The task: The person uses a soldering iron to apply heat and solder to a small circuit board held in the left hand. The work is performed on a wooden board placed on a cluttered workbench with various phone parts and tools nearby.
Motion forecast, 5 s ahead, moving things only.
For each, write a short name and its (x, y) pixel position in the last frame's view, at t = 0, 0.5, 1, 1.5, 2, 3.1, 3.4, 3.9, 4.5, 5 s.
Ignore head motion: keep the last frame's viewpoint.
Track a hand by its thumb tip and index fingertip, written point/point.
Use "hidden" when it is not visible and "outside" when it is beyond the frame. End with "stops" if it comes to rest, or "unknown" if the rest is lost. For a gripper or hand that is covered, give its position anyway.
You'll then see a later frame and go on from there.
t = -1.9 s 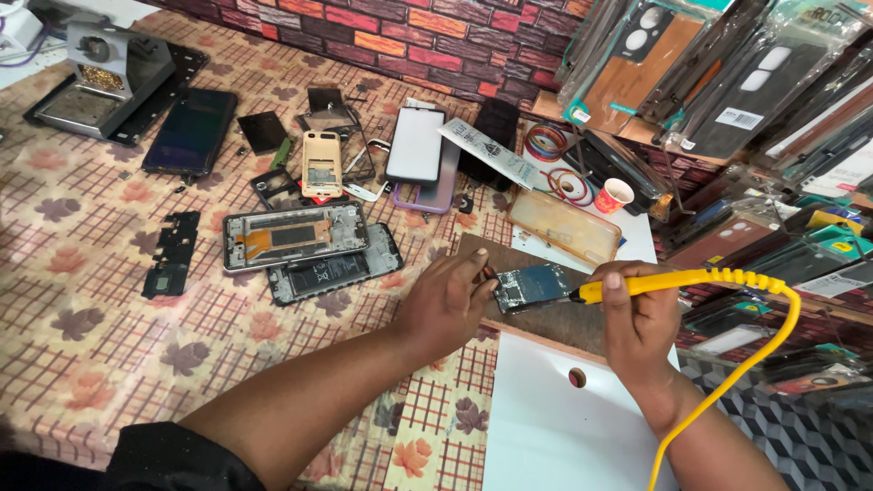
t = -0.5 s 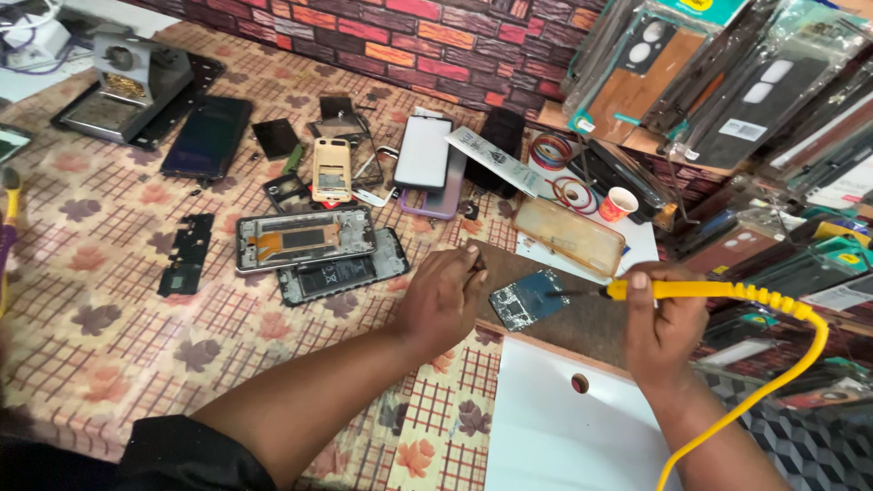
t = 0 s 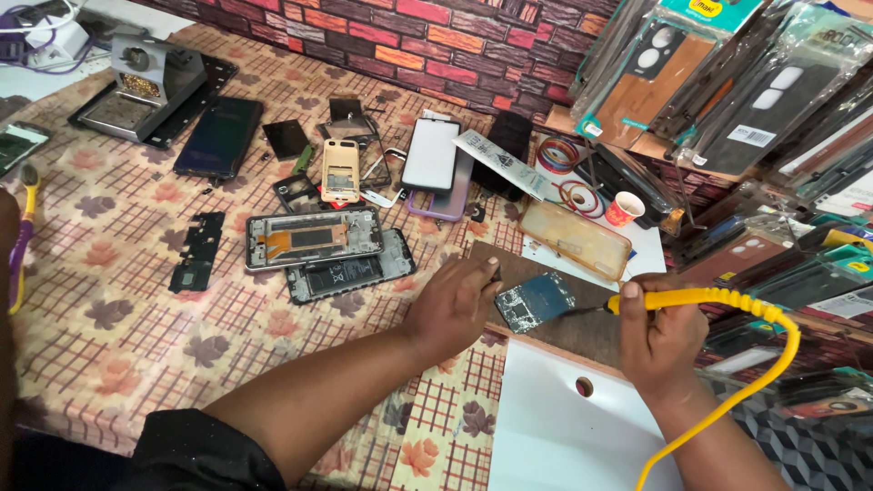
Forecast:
yellow soldering iron: (657, 300) (646, 300) (643, 290) (625, 303) (650, 290) (668, 250) (641, 239) (631, 243) (628, 250) (630, 250)
small blue circuit board: (533, 301) (522, 295) (523, 298) (517, 305) (516, 302) (517, 296) (517, 292) (522, 288) stops
left hand: (498, 287)/(491, 265) (500, 293)/(495, 269) (496, 287)/(487, 266) (496, 285)/(485, 264) (488, 283)/(475, 261) (493, 286)/(487, 272) (492, 290)/(490, 270) (496, 292)/(498, 287) (499, 290)/(494, 292) (499, 294)/(509, 283)
right hand: (631, 286)/(636, 286) (613, 287)/(620, 285) (609, 278)/(624, 272) (591, 294)/(609, 283) (624, 284)/(637, 274) (650, 244)/(650, 242) (614, 237)/(618, 233) (598, 240)/(607, 237) stops

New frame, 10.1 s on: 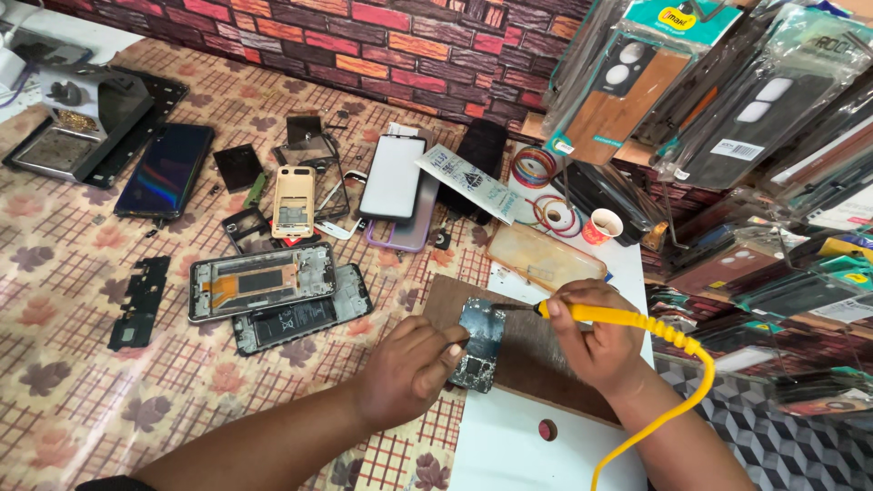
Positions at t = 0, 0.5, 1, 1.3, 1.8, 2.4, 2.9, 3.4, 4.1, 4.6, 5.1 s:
yellow soldering iron: (592, 314) (601, 287) (592, 288) (593, 289) (592, 292) (590, 295) (585, 309) (544, 379) (616, 284) (612, 292) (609, 298)
right hand: (554, 301)/(571, 300) (571, 282)/(577, 281) (559, 284)/(567, 281) (561, 286)/(569, 281) (561, 289)/(568, 284) (560, 292)/(565, 286) (549, 304)/(560, 296) (504, 358)/(520, 345) (590, 274)/(599, 276) (583, 281)/(590, 285) (580, 282)/(589, 286)

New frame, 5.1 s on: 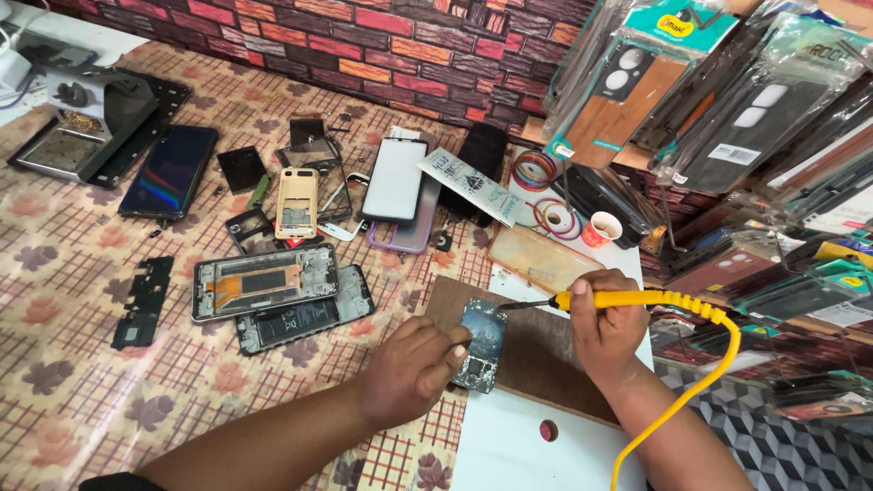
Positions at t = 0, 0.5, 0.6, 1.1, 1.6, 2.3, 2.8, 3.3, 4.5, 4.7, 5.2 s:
yellow soldering iron: (608, 299) (619, 296) (616, 296) (611, 286) (641, 301) (634, 302) (633, 306) (632, 307) (629, 314) stops
right hand: (580, 283)/(588, 287) (589, 280)/(595, 286) (586, 279)/(591, 288) (575, 284)/(587, 286) (604, 290)/(616, 303) (596, 291)/(611, 304) (596, 293)/(610, 306) (593, 294)/(608, 307) (590, 298)/(609, 312) stops

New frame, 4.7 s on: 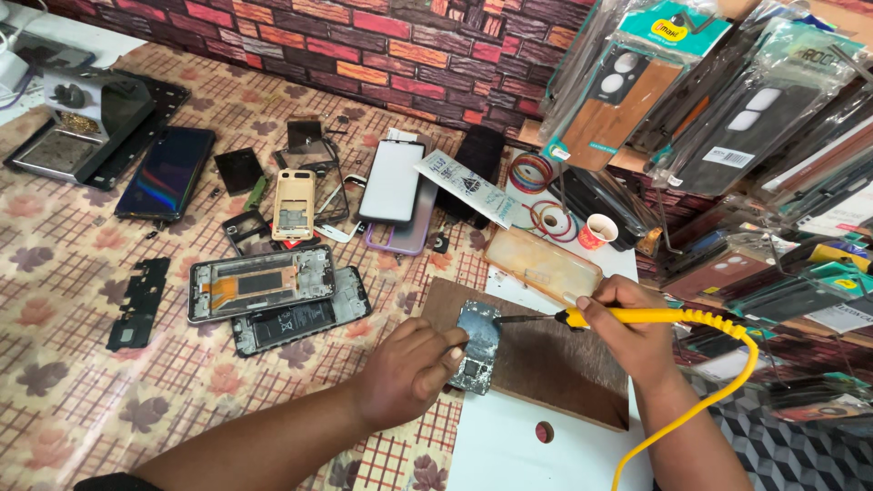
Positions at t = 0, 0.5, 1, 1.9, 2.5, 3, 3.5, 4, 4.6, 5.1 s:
yellow soldering iron: (622, 315) (621, 315) (615, 318) (611, 326) (606, 344) (588, 374) (583, 387) (571, 379) (562, 383) (563, 389)
right hand: (583, 301)/(598, 315) (585, 299)/(599, 313) (577, 302)/(593, 313) (574, 307)/(590, 319) (563, 324)/(584, 333) (550, 342)/(571, 356) (547, 352)/(564, 363) (534, 346)/(553, 355) (529, 349)/(544, 359) (529, 353)/(544, 362)

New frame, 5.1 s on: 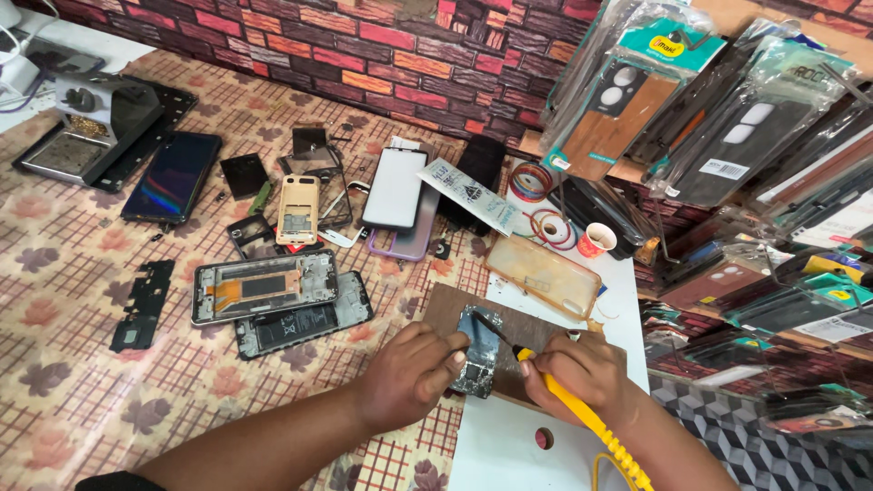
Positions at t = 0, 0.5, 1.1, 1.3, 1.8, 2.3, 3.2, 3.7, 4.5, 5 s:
yellow soldering iron: (562, 394) (578, 389) (596, 416) (569, 416) (612, 408) (619, 413) (637, 370) (558, 377) (550, 382) (538, 382)
small blue circuit board: (476, 351) (477, 353) (481, 355) (482, 353) (480, 358) (492, 358) (520, 376) (516, 380) (498, 372) (489, 375)
black and orange tweezers: (458, 351) (459, 350) (452, 337) (456, 334) (450, 338) (449, 340) (447, 335) (444, 337) (425, 334) (429, 333)
left hand: (457, 360)/(462, 352) (462, 358)/(456, 353) (458, 343)/(444, 331) (459, 340)/(449, 326) (452, 346)/(446, 334) (453, 347)/(443, 332) (452, 344)/(442, 322) (446, 345)/(444, 335) (435, 339)/(405, 323) (436, 339)/(416, 316)
right hand: (529, 359)/(543, 367) (539, 357)/(556, 367) (543, 394)/(567, 398) (520, 399)/(534, 391) (559, 383)/(581, 389) (565, 386)/(590, 396) (596, 379)/(606, 335) (539, 431)/(530, 360) (521, 426)/(522, 365) (523, 413)/(514, 369)

